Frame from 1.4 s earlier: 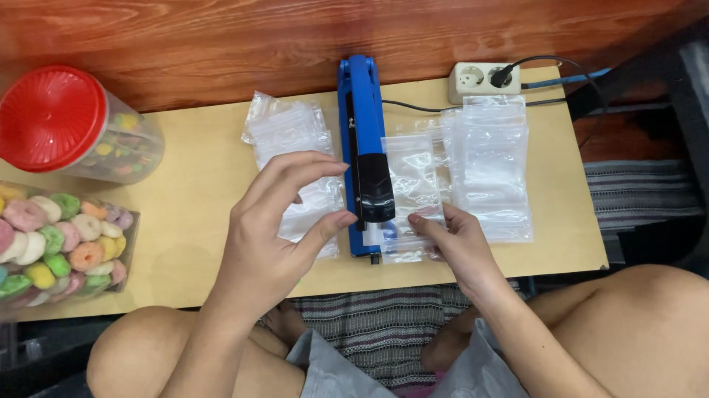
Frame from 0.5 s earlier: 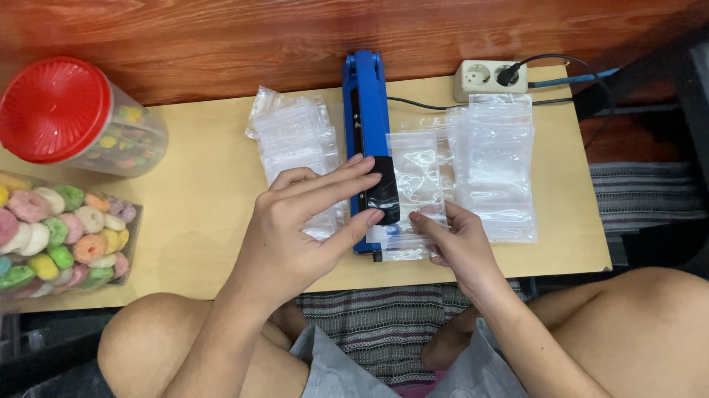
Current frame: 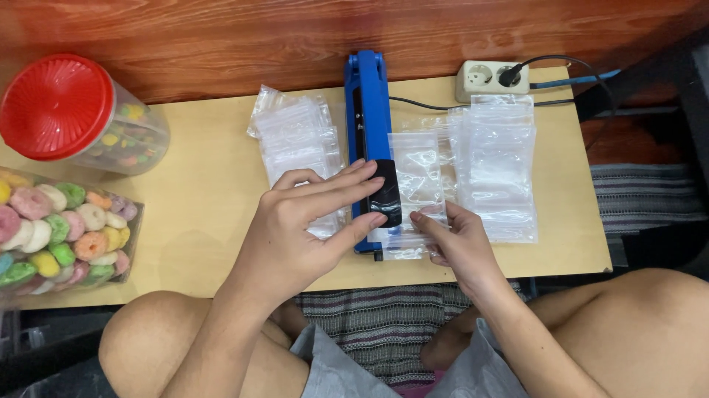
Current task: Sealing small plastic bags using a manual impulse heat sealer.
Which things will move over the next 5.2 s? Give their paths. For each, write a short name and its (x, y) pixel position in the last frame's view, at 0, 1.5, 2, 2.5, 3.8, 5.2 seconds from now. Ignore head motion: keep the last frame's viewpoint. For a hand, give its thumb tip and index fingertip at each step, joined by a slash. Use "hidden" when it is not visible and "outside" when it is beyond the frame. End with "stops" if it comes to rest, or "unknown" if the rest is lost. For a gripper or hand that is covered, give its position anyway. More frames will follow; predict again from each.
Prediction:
small clear zip bag: (408, 192) (406, 192) (405, 192) (404, 192) (405, 192) (443, 187)
left hand: (383, 222)/(384, 182) (383, 237)/(384, 211) (385, 236)/(370, 229) (356, 235)/(371, 212) (356, 247)/(364, 245) (350, 211)/(336, 200)
right hand: (411, 215)/(413, 213) (410, 215)/(412, 215) (410, 213)/(413, 214) (411, 213)/(416, 218) (413, 213)/(422, 224) (452, 207)/(455, 217)

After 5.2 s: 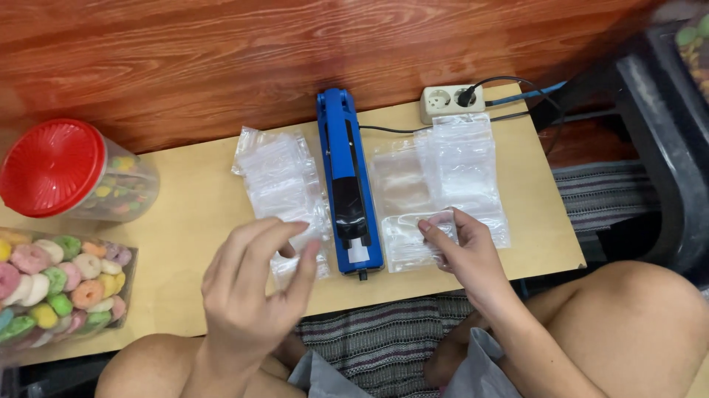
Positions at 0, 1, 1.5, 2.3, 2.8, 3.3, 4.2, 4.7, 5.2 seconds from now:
small clear zip bag: (412, 206) (439, 197) (431, 195) (434, 185) (443, 183) (432, 181) (430, 179) stops
left hand: (315, 238)/(301, 230) (447, 259)/(440, 247) (435, 254)/(439, 255) (440, 248)/(434, 249) (427, 245)/(428, 249) (422, 232)/(418, 242) (430, 221)/(430, 227) (436, 241)/(438, 253) (442, 243)/(442, 258)
right hand: (423, 223)/(427, 232) (437, 220)/(427, 246) (431, 227)/(428, 270) (456, 253)/(425, 228) (449, 243)/(431, 254) (440, 236)/(432, 230) (433, 259)/(430, 200) (422, 257)/(431, 196) (423, 253)/(433, 197)

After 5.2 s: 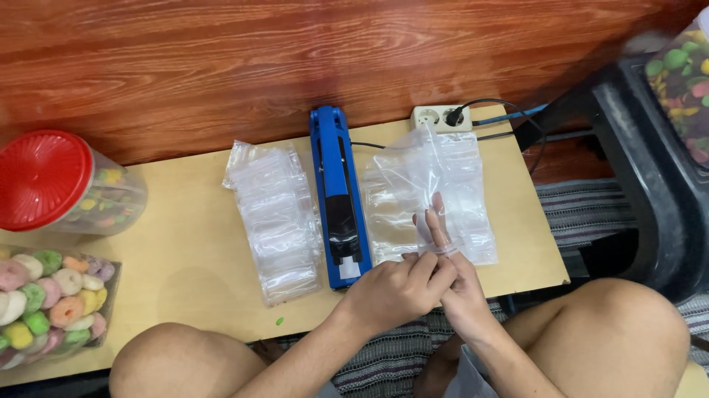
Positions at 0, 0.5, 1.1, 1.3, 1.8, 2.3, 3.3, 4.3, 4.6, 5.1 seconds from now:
small clear zip bag: (419, 193) (415, 199) (441, 190) (434, 203) (383, 223) (374, 224) stops
left hand: (433, 257)/(433, 273) (438, 255)/(437, 264) (427, 253)/(425, 263) (433, 274)/(435, 281) (305, 235)/(302, 222) (329, 240)/(328, 206) (349, 257)/(343, 220) (350, 261)/(344, 224) (351, 263)/(345, 227) (351, 264)/(345, 230)
right hand: (414, 268)/(424, 212) (420, 265)/(415, 224) (468, 233)/(445, 220) (439, 238)/(426, 234) (394, 240)/(398, 251) (385, 239)/(391, 252) stops

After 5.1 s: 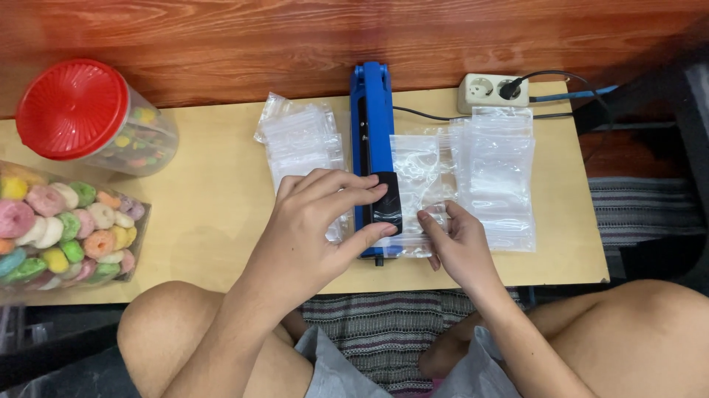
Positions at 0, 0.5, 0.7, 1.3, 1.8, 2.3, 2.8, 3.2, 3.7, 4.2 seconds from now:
left hand: (391, 229)/(388, 194) (392, 231)/(388, 196) (392, 233)/(387, 200) (395, 237)/(386, 206) (394, 241)/(385, 209) (393, 241)/(385, 212) (393, 245)/(383, 217) (390, 244)/(374, 235) (388, 245)/(372, 244) (393, 247)/(379, 231)

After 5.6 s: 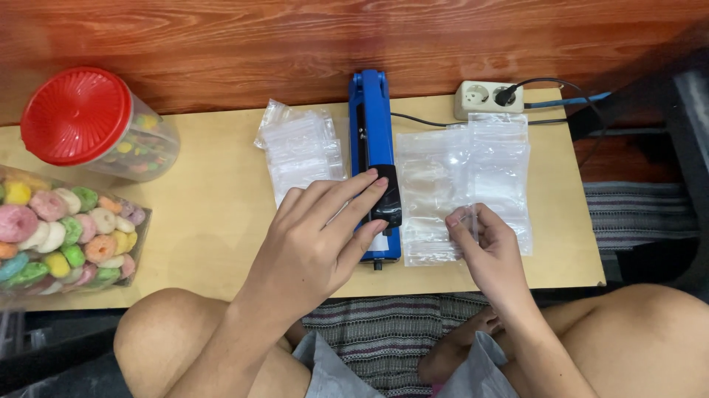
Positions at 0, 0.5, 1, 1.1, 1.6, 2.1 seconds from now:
small clear zip bag: (436, 197) (428, 190) (436, 191) (441, 196) (431, 213) (420, 202)
left hand: (382, 223)/(384, 184) (458, 249)/(429, 241) (424, 229)/(430, 231) (425, 232)/(430, 237) (442, 262)/(415, 259) (376, 260)/(359, 281)
right hand: (451, 219)/(450, 228) (443, 233)/(439, 206) (485, 216)/(480, 182) (483, 208)/(454, 200) (441, 234)/(437, 224) (416, 226)/(422, 227)

